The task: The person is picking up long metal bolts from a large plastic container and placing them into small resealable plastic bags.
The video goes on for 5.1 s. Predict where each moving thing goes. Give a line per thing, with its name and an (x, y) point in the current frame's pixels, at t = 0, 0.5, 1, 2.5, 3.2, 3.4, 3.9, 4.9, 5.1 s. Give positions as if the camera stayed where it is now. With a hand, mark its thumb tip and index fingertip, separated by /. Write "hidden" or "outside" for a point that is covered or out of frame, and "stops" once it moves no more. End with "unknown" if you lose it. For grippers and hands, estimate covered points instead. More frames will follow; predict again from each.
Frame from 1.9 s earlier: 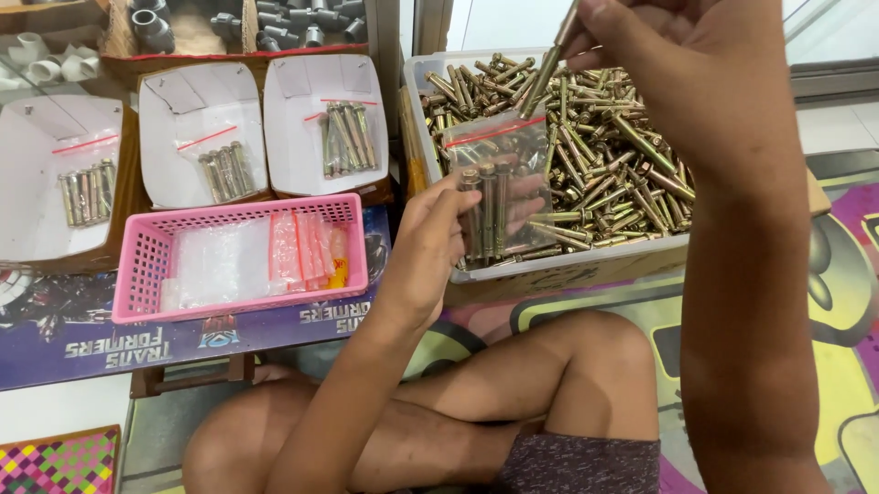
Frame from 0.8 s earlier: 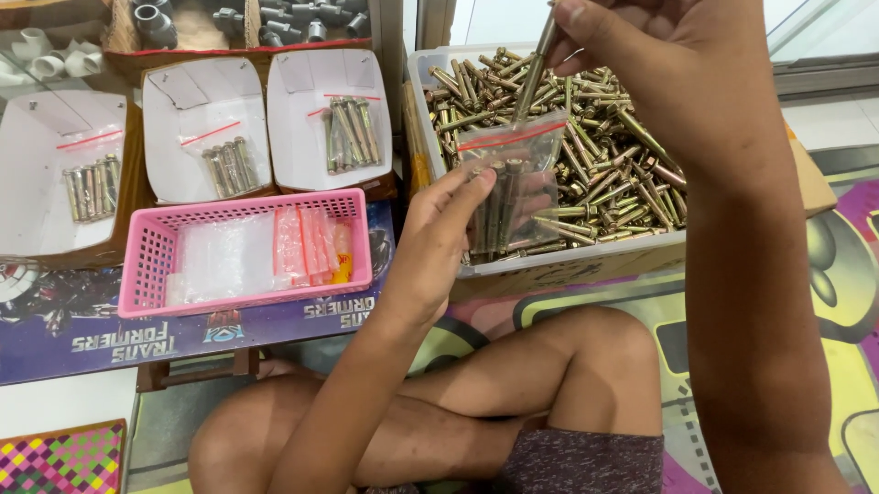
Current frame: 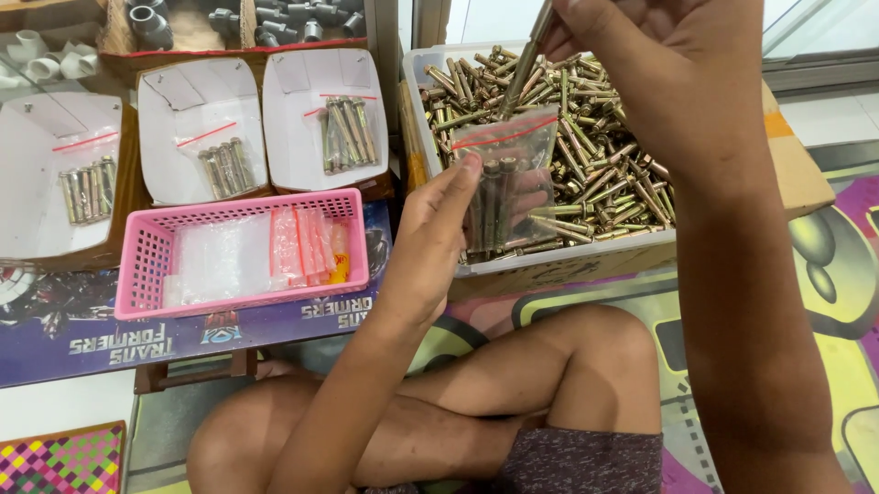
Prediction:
clear zip bag of bolts: (505, 184) (508, 184) (506, 186) (503, 180) (546, 190) (549, 202) (548, 208) (546, 234) (541, 234)
long metal bolt: (526, 62) (523, 76) (528, 108) (524, 190) hidden hidden hidden hidden hidden
left hand: (470, 166)/(515, 167) (481, 167)/(516, 165) (475, 164)/(515, 164) (508, 192)/(510, 152) (531, 181)/(542, 184) (542, 192)/(558, 175) (517, 178)/(528, 185) (547, 204)/(527, 224) (538, 204)/(519, 224)
right hand: (568, 6)/outside (552, 27)/outside (540, 67)/(532, 47) (545, 125)/(541, 121) (580, 193)/(576, 178) (581, 182)/(582, 162) (579, 180)/(581, 169) (553, 212)/(547, 220) (561, 212)/(541, 223)

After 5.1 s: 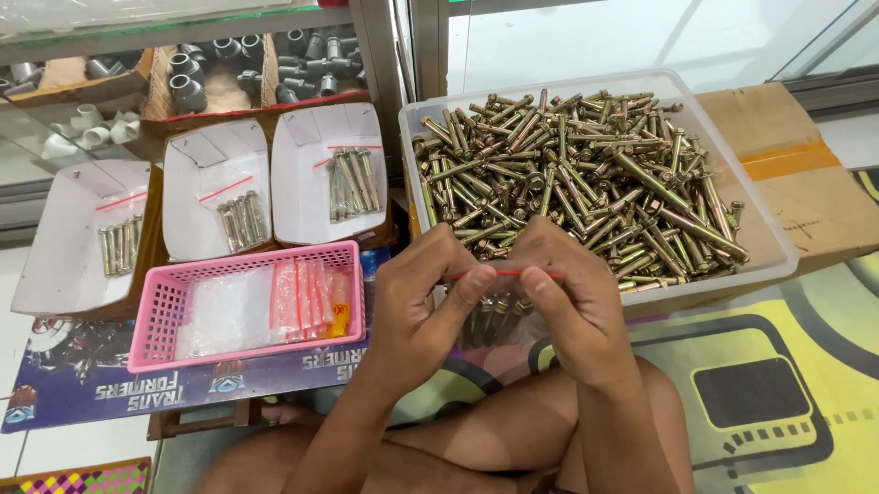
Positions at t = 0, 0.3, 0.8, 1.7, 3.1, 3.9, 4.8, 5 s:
clear zip bag of bolts: (500, 302) (505, 305) (501, 305) (450, 295) (163, 199) hidden (169, 232) (169, 232)
left hand: (491, 274)/(477, 292) (507, 281)/(501, 284) (504, 268)/(493, 275) (434, 270)/(414, 275) (165, 230)/(162, 207) (118, 183)/(190, 205) (176, 286)/(165, 293) (227, 312)/(216, 309)
right hand: (521, 279)/(505, 287) (533, 265)/(506, 276) (514, 272)/(511, 266) (450, 343)/(457, 248) (196, 207)/(179, 184) (181, 167)/(209, 204) (232, 282)/(253, 279) (254, 294)/(269, 288)

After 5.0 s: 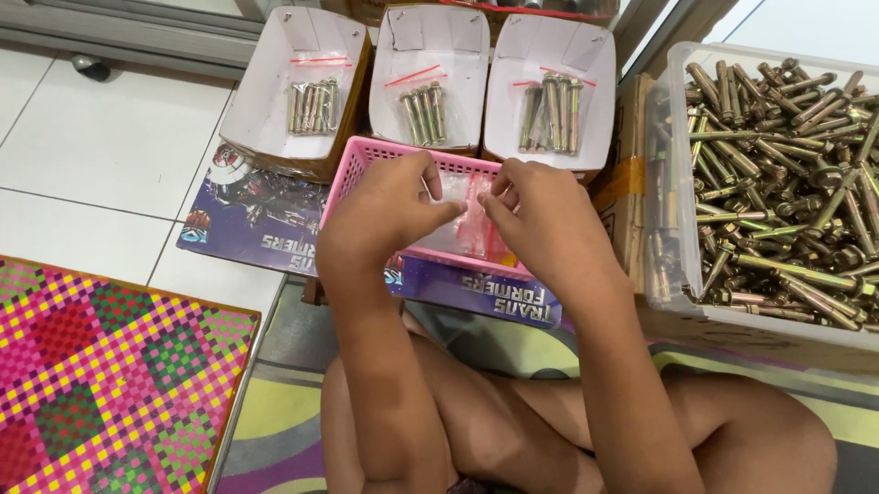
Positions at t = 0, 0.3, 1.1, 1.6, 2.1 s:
empty zip bag with red strip: hidden (472, 199) (476, 178) (493, 181) (498, 166)
left hand: (449, 211)/(430, 204) (471, 225)/(447, 206) (493, 201)/(458, 220) (494, 173)/(486, 219) (496, 183)/(469, 201)
right hand: (490, 202)/(497, 200) (489, 212)/(497, 191) (485, 180)/(480, 158) (500, 162)/(491, 178) (498, 168)/(501, 173)

